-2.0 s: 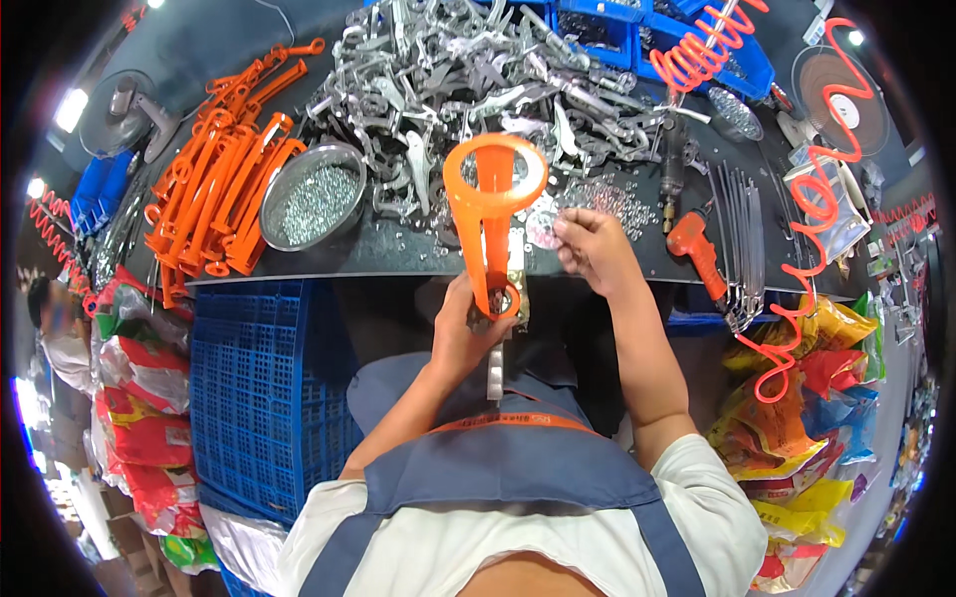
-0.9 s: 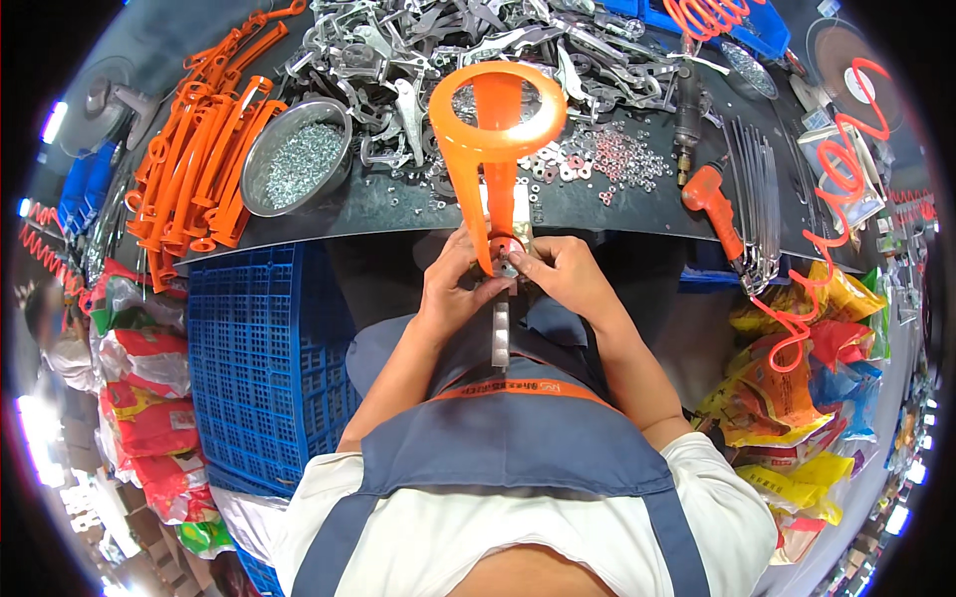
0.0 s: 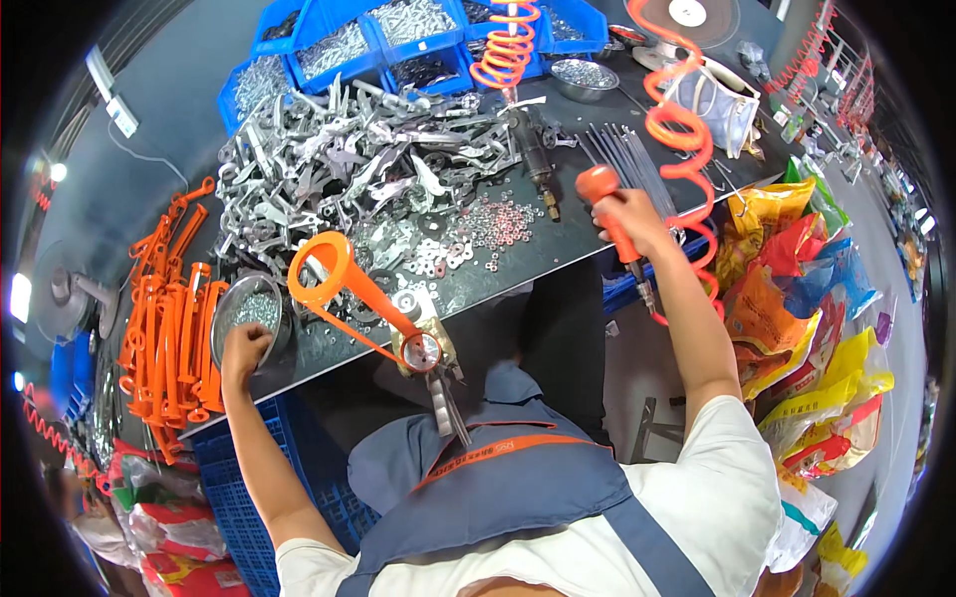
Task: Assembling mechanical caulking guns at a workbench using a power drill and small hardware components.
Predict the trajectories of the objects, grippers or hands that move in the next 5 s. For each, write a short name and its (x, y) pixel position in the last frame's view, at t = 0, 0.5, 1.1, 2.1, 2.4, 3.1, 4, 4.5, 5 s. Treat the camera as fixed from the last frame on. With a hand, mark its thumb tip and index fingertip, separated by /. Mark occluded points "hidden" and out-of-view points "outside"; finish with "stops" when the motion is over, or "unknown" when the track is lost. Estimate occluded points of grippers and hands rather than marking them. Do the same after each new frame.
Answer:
orange pneumatic drill: (608, 201) (611, 256) (507, 350) (564, 335) (511, 306) (422, 302) (421, 301) (542, 324) (535, 365)
left hand: (266, 335)/(266, 338) (240, 323)/(243, 316) (371, 384)/(385, 388) (426, 395)/(423, 388) (447, 379)/(440, 365) (448, 371)/(441, 367) (446, 369)/(442, 360) (381, 398)/(389, 389) (392, 393)/(410, 395)
right hand: (600, 207)/(596, 201) (626, 276)/(579, 269) (496, 398)/(475, 364) (549, 380)/(522, 340) (518, 344)/(484, 300) (461, 311)/(476, 308) (445, 315)/(426, 320) (544, 375)/(520, 338) (530, 412)/(497, 371)

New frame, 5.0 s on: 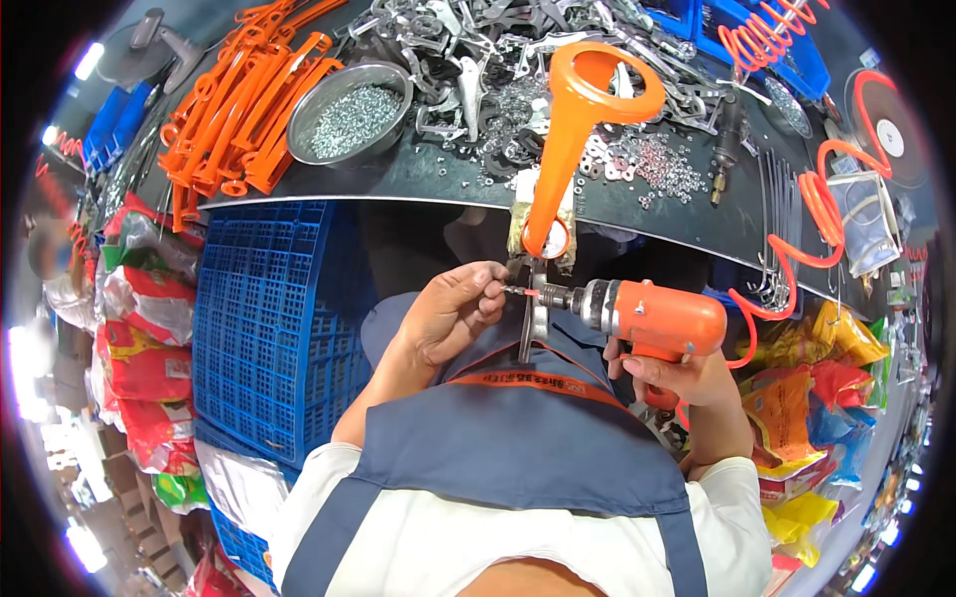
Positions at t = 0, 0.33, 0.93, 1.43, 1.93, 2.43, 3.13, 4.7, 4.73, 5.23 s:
orange caulking gun: (554, 187) (554, 187) (554, 187) (572, 190) (569, 189) (573, 191) (573, 191) (573, 191) (573, 191) (571, 202)
orange pneumatic drill: (662, 324) (655, 316) (663, 331) (666, 259) (654, 261) (687, 316) (689, 298) (687, 304) (689, 298) (632, 233)
left hand: (484, 261)/(500, 273) (480, 268)/(499, 282) (494, 270)/(514, 291) (548, 276)/(528, 219) (529, 278)/(518, 245) (503, 250)/(515, 260) (509, 257)/(522, 271) (505, 267)/(519, 282) (507, 267)/(517, 274) (557, 270)/(544, 215)
right hand: (629, 365)/(622, 305) (621, 357)/(615, 304) (629, 367)/(620, 335) (648, 304)/(641, 237) (643, 306)/(632, 265) (653, 366)/(646, 311) (657, 343)/(649, 287) (653, 348)/(646, 289) (658, 341)/(651, 279) (641, 277)/(626, 250)

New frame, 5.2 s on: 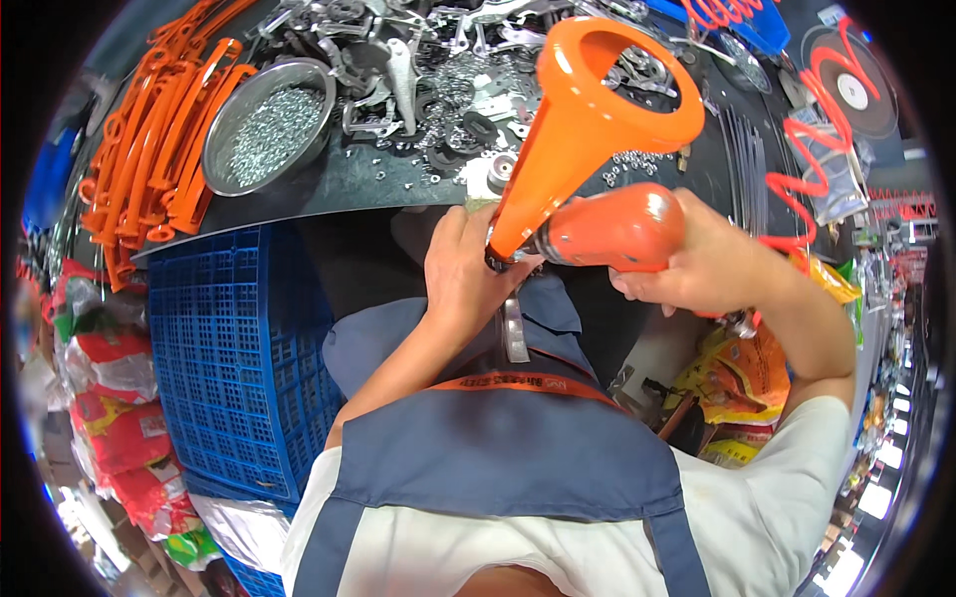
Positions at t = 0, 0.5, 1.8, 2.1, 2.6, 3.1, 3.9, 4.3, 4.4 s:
orange caulking gun: (535, 194) (506, 186) (291, 270) (535, 181) (529, 171) (581, 172) (521, 159) (501, 163) (506, 147)
orange pneumatic drill: (615, 231) (681, 195) stops
black pneumatic nut driver: (694, 99) (694, 99) (694, 99) (694, 99) (694, 99) (694, 99) (685, 96) (755, 119) (754, 133)
left hand: (523, 264)/(502, 208) (500, 259)/(463, 191) (255, 272)/(397, 170) (519, 237)/(528, 209) (511, 221)/(529, 197) (522, 215)/(533, 188) (521, 179)/(521, 159) (511, 173)/(511, 161) (514, 171)/(512, 157)
right hand: (629, 280)/(607, 248) (682, 260)/(652, 205) (539, 221)/(539, 227) (501, 170)/(512, 143) (557, 123)/(574, 77) (618, 139)/(642, 90) (671, 96)/(674, 101) (738, 109)/(738, 87) (718, 121)/(729, 101)

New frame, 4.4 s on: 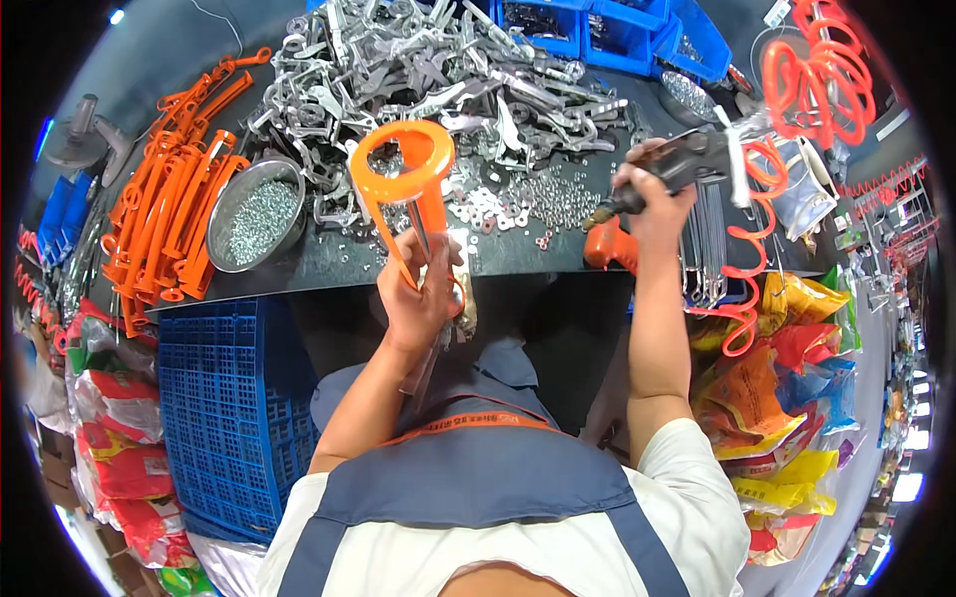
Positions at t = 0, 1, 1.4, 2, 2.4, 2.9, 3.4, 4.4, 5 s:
orange caulking gun: (418, 231) (432, 230) (417, 240) (432, 247) (419, 246) (191, 407) (169, 464) (234, 517) (227, 512)
black pneumatic nut driver: (668, 169) outside outside (371, 1) (575, 26) hidden hidden hidden (545, 161)
left hand: (442, 248)/(439, 237) (457, 243)/(456, 234) (467, 244)/(458, 229) (467, 249)/(459, 235) (469, 256)/(460, 244) (234, 308)/(253, 292) (201, 357)/(219, 341) (231, 525)/(225, 511) (371, 349)/(336, 299)
right hand: (635, 167)/(644, 144) outside (315, 31)/(333, 12) (333, 48)/(341, 25) (552, 46)/(557, 48) (424, 325)/(408, 250) (354, 372)/(334, 347) (392, 179)/(405, 167) (389, 268)/(398, 224)

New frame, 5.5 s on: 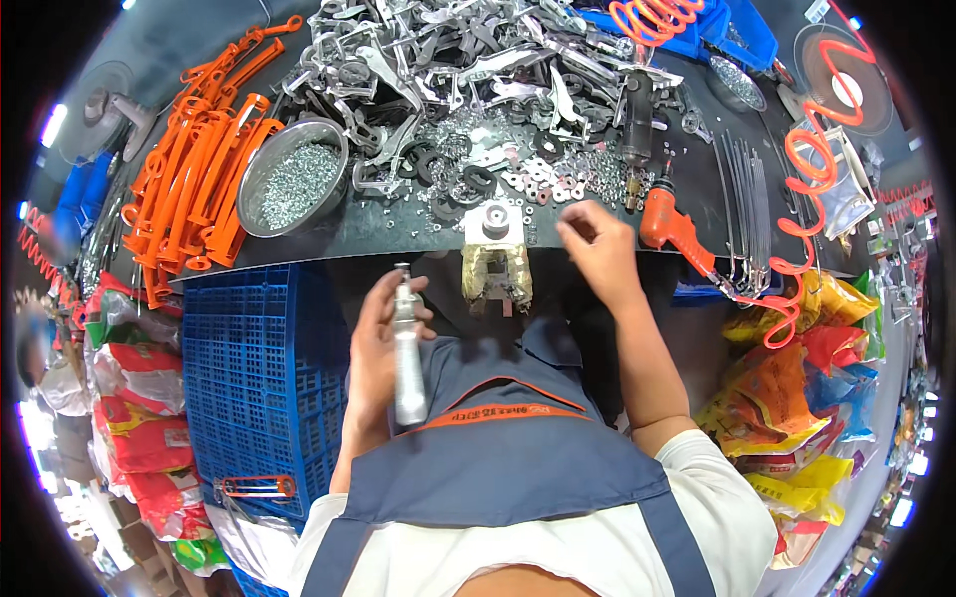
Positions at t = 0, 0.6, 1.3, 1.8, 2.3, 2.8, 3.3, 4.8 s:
silver caulking gun handle: (406, 346) (473, 320) (450, 321) (418, 322) (423, 328) (442, 320) (456, 341) (387, 334)
flat metal release plate: hidden hidden hidden hidden hidden (479, 309) (458, 314) (375, 289)
small metal spring: hidden (477, 290) (445, 288) (408, 285) (411, 285) (437, 283) hidden hidden
left hand: (429, 324)/(406, 272) (472, 308)/(462, 277) (444, 301)/(433, 279) (405, 291)/(401, 277) (401, 289)/(398, 275) (428, 284)/(421, 271) (453, 304)/(450, 286) (388, 307)/(370, 266)
right hand: (555, 229)/(560, 219) (487, 304)/(496, 294) (462, 312)/(456, 292) (503, 176)/(504, 158) (519, 152)/(521, 145) (484, 320)/(481, 305) (465, 328)/(456, 322) (714, 277)/(706, 280)

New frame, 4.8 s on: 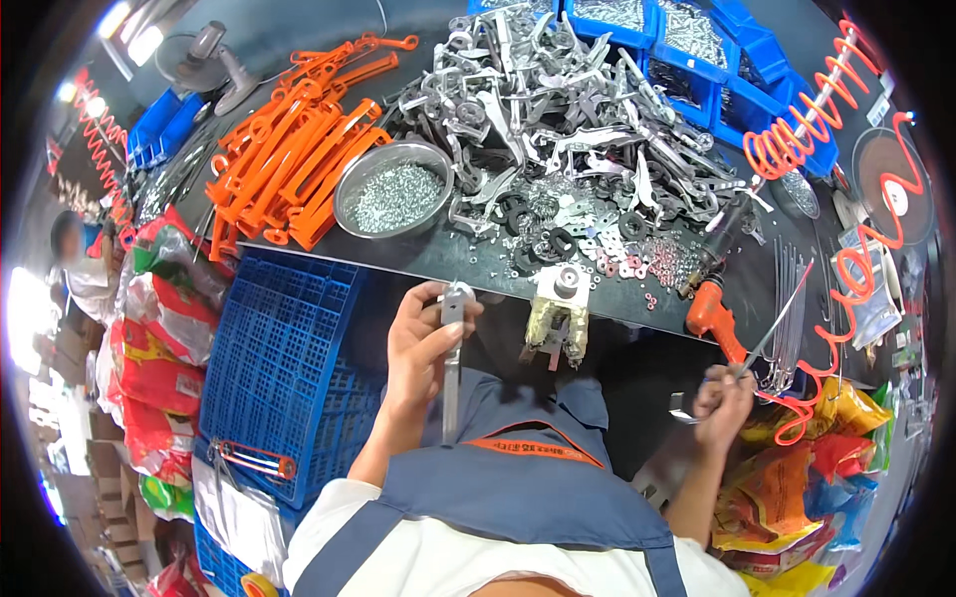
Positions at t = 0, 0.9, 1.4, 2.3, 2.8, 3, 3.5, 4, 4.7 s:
silver caulking gun handle: (451, 351) (457, 310) (494, 307) (487, 344) (514, 331) (528, 347) (529, 379) (526, 367) (551, 366)
hooked steel plunger rod: (754, 355) (555, 362) (563, 374) (581, 402) (598, 408) (607, 414) (606, 423) (587, 406) (599, 408)
flat metal release plate: (451, 309) (488, 320) hidden hidden hidden hidden hidden hidden hidden
left hand: (461, 328)/(450, 287) (487, 330)/(479, 288) (519, 360)/(554, 323) (532, 367)/(548, 338) (553, 351)/(564, 320) (566, 360)/(577, 332) (565, 390)/(573, 374) (562, 378)/(570, 364) (587, 375)/(588, 364)
right hand: (743, 367)/(735, 369) (586, 398)/(565, 361) (532, 348)/(541, 319) (610, 255)/(614, 258) (589, 341)/(595, 334) (598, 358)/(600, 348) (578, 379)/(569, 354) (609, 247)/(608, 242) (589, 318)/(586, 289)

